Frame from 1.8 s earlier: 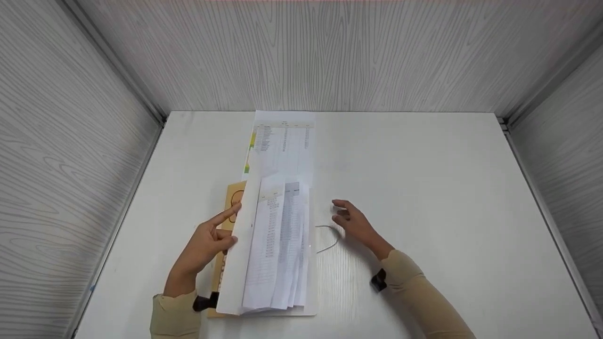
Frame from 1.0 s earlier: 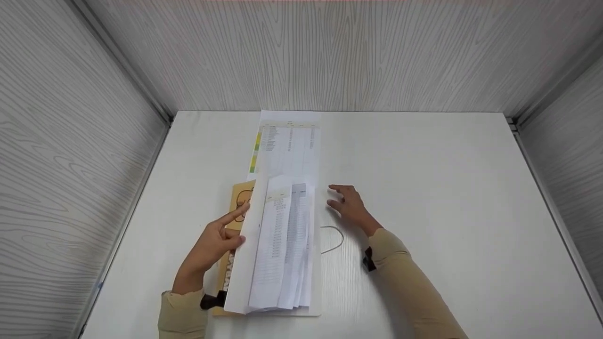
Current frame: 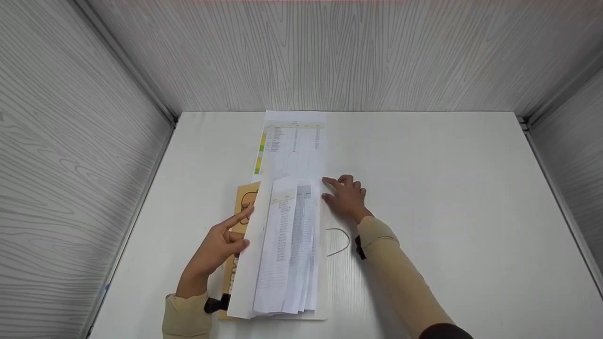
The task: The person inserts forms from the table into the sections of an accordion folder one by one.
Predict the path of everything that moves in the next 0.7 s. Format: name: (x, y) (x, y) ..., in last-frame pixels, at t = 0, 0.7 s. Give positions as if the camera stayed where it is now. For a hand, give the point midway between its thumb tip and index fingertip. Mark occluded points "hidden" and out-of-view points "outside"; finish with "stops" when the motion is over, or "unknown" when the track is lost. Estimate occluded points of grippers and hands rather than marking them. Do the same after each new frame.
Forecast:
printed form with yellow-green stripe: (291, 150) (308, 151)
right hand: (319, 182) (334, 186)

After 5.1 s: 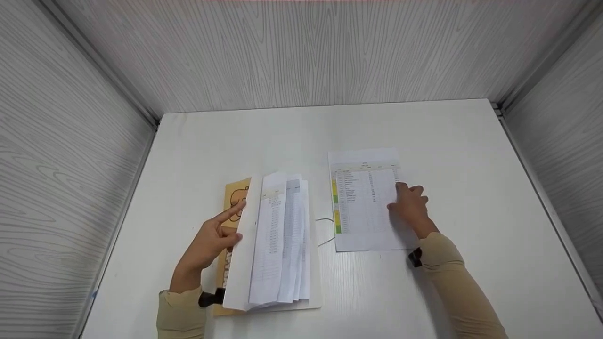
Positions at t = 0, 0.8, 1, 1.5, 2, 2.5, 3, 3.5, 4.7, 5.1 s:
printed form with yellow-green stripe: (370, 199) (371, 197) (372, 197) (378, 199) (390, 196) (376, 182) (357, 181) (348, 187) (336, 206) (337, 223)
right hand: (390, 190) (390, 188) (391, 188) (398, 190) (412, 183) (400, 174) (379, 173) (367, 178) (356, 194) (357, 208)

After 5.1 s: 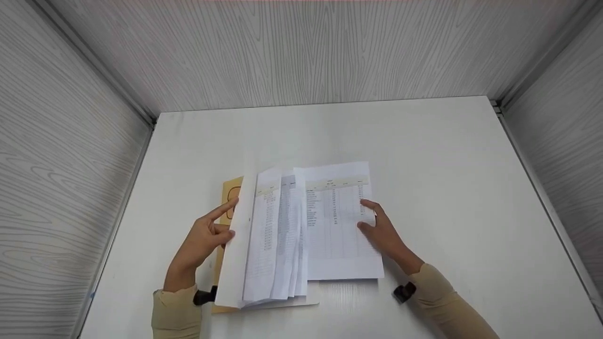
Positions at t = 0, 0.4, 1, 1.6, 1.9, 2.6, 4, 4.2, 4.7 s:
printed form with yellow-green stripe: (335, 221) (331, 234) (328, 235) (317, 234) (321, 232) (315, 234) (308, 236) (306, 236) (303, 236)
right hand: (356, 206) (350, 219) (346, 224) (335, 215) (341, 214) (318, 215) (312, 220) (308, 220) (305, 220)

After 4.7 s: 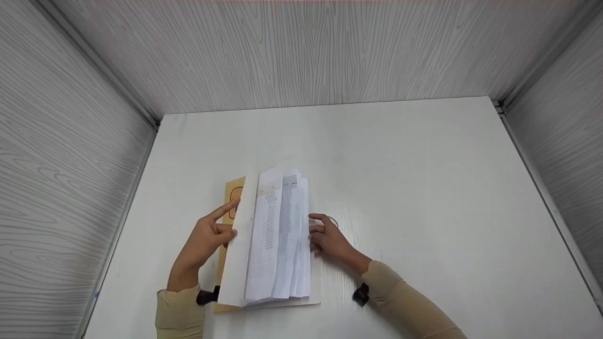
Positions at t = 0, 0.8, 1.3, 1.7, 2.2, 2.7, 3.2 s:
left hand: (234, 212) (242, 212) (258, 215) (278, 222) (293, 228) (285, 231) (287, 236)

